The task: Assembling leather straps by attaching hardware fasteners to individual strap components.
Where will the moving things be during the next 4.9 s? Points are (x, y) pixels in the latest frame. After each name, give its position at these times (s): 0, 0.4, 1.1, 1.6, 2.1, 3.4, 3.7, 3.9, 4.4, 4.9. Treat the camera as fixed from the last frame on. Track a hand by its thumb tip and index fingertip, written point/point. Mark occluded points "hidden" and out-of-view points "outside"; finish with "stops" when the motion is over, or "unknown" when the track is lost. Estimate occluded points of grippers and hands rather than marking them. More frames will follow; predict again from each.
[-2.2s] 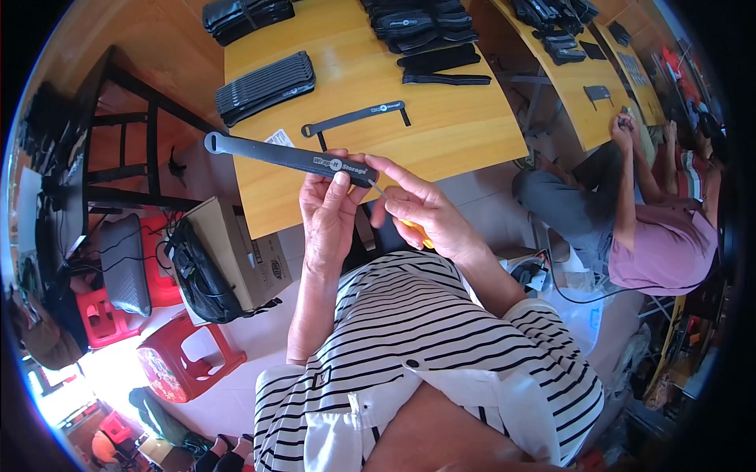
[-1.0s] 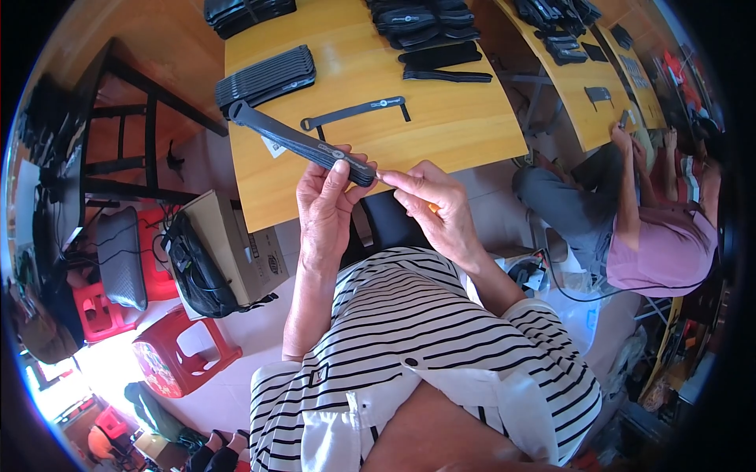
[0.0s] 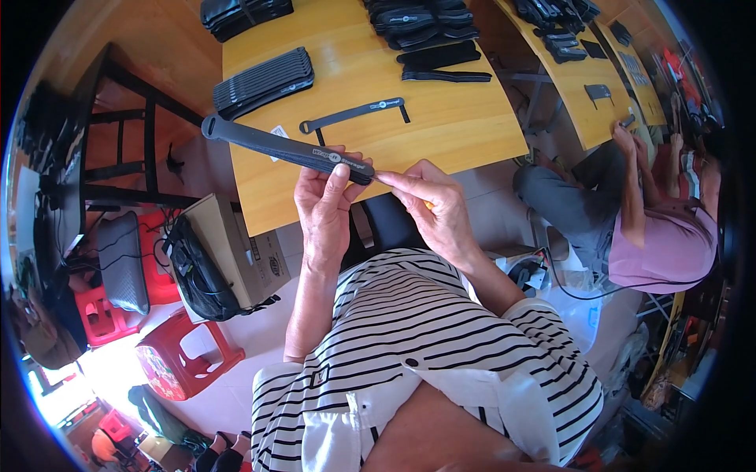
stack of black straps: (289, 150) (275, 171) (272, 156) (319, 130) (350, 123) (322, 111) (331, 122) (337, 127) (379, 149) (403, 148)
yellow-handled screwdriver: (421, 201) hidden hidden hidden hidden (449, 150) (462, 113) (468, 108) stops
left hand: (340, 167)/(340, 150) (356, 167)/(346, 152) (352, 163)/(343, 147) (345, 158)/(357, 151) (365, 149)/(379, 156) (347, 164)/(354, 170) (350, 175)/(358, 181) (355, 175)/(363, 183) (381, 193)/(378, 209) (391, 179)/(398, 198)
right hand: (395, 193)/(382, 172) (393, 184)/(377, 156) (387, 184)/(375, 154) (394, 187)/(371, 164) (405, 187)/(388, 162) (440, 148)/(422, 130) (456, 113)/(445, 102) (443, 109)/(439, 97) (389, 209)/(405, 188) (419, 154)/(411, 167)

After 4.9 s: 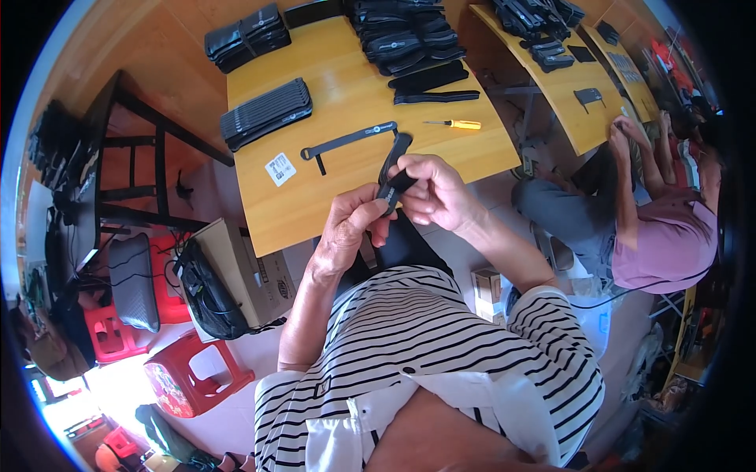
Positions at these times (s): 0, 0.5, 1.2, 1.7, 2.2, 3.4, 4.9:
stack of black straps: (390, 168) (378, 158) (385, 176) (259, 199) (280, 189) (277, 180) (277, 180)
black strap with logo: (403, 181) (384, 175) (433, 96) (426, 102) (417, 109) (361, 183) (353, 145)
left hand: (381, 196)/(390, 215) (373, 177)/(388, 207) (357, 211)/(360, 242) (268, 224)/(286, 242) (292, 224)/(274, 221) (325, 197)/(324, 198) (307, 161)/(305, 164)
right hand: (406, 173)/(400, 185) (389, 184)/(401, 193) (452, 56)/(461, 75) (505, 5)/(505, 12) (479, 100)/(470, 92) (412, 164)/(413, 163) (399, 133)/(400, 135)

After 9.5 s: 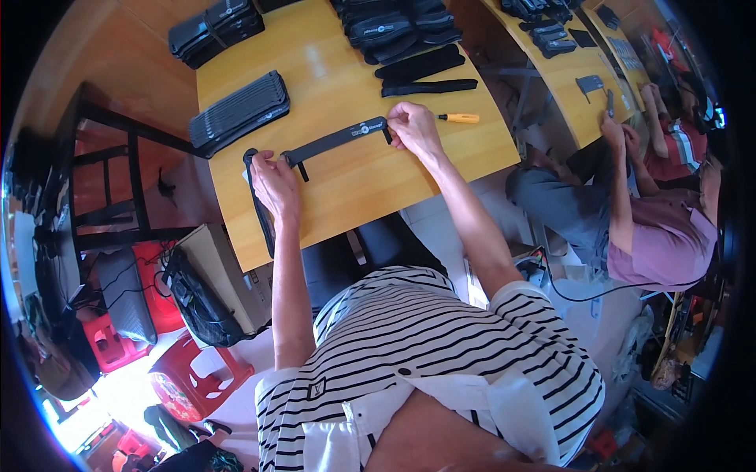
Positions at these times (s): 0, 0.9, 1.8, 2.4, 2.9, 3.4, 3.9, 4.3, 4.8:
stack of black straps: (259, 204) (259, 204) (295, 183) (296, 180) (298, 179) (297, 178) (293, 179) (286, 183) (269, 224)
yellow-handled screwdriver: (452, 117) (452, 117) (453, 136) (389, 248) (404, 250) (406, 253) (408, 253) (405, 252) (398, 255)
left hand: (284, 158)/(274, 160) (331, 170)/(306, 142) (287, 208)/(314, 196) (317, 207)/(330, 177) (335, 207)/(347, 186) (338, 202)/(347, 182) (344, 202)/(346, 182) (346, 205)/(343, 183) (356, 210)/(344, 192)
right hand: (390, 122)/(391, 122) (368, 163)/(366, 126) (452, 140)/(445, 129) (388, 241)/(366, 215) (396, 236)/(372, 211) (397, 233)/(375, 205) (396, 232)/(376, 203) stops

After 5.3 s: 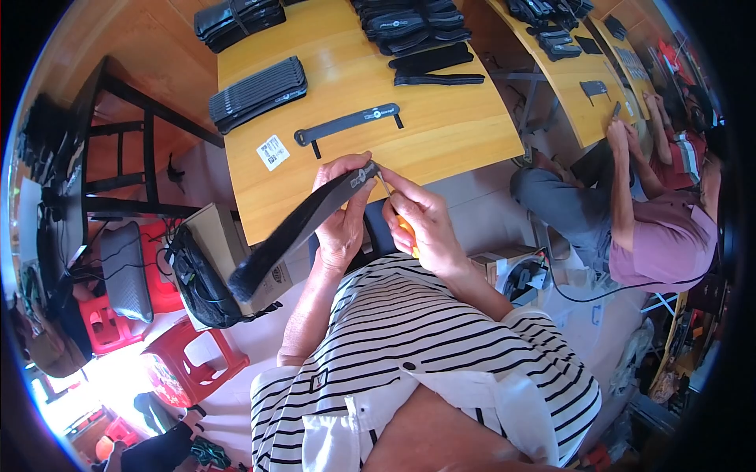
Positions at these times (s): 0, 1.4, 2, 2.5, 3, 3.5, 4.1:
stack of black straps: (307, 217) (317, 120) (363, 120) (355, 120) (361, 115) (333, 108) (334, 136)
yellow-handled screwdriver: (400, 217) (415, 210) (429, 218) (427, 204) (437, 203) (441, 167) (446, 96)
left hand: (372, 181)/(364, 164) (367, 158)/(372, 146) (380, 155)/(395, 158) (394, 169)/(377, 190) (388, 168)/(368, 193) (326, 150)/(328, 184) (330, 174)/(332, 207)
right hand: (396, 197)/(380, 170) (409, 196)/(392, 173) (419, 203)/(395, 177) (412, 188)/(391, 166) (419, 182)/(390, 165) (438, 150)/(421, 133) (427, 111)/(424, 99)

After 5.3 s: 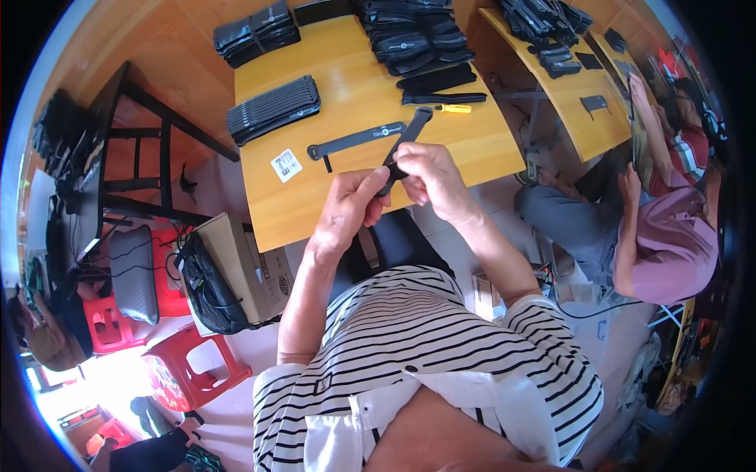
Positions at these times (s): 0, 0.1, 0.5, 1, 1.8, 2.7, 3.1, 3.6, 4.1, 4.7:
stack of black straps: (402, 147) (398, 163) (374, 170) (254, 185) (277, 181) (276, 171) stops
black strap with logo: (399, 165) (404, 158) (460, 100) (476, 80) (428, 191) (360, 172) (356, 149) stops
left hand: (383, 167)/(384, 202) (388, 163)/(386, 198) (318, 198)/(316, 229) (251, 221)/(272, 232) (287, 209)/(278, 206) (317, 184)/(321, 185) (311, 163)/(311, 164) stops
right hand: (402, 158)/(410, 179) (412, 141)/(425, 161) (511, 66)/(521, 85) (540, 66)/(542, 86) (448, 182)/(440, 174) (413, 156)/(415, 160) (405, 133)/(408, 136) stops

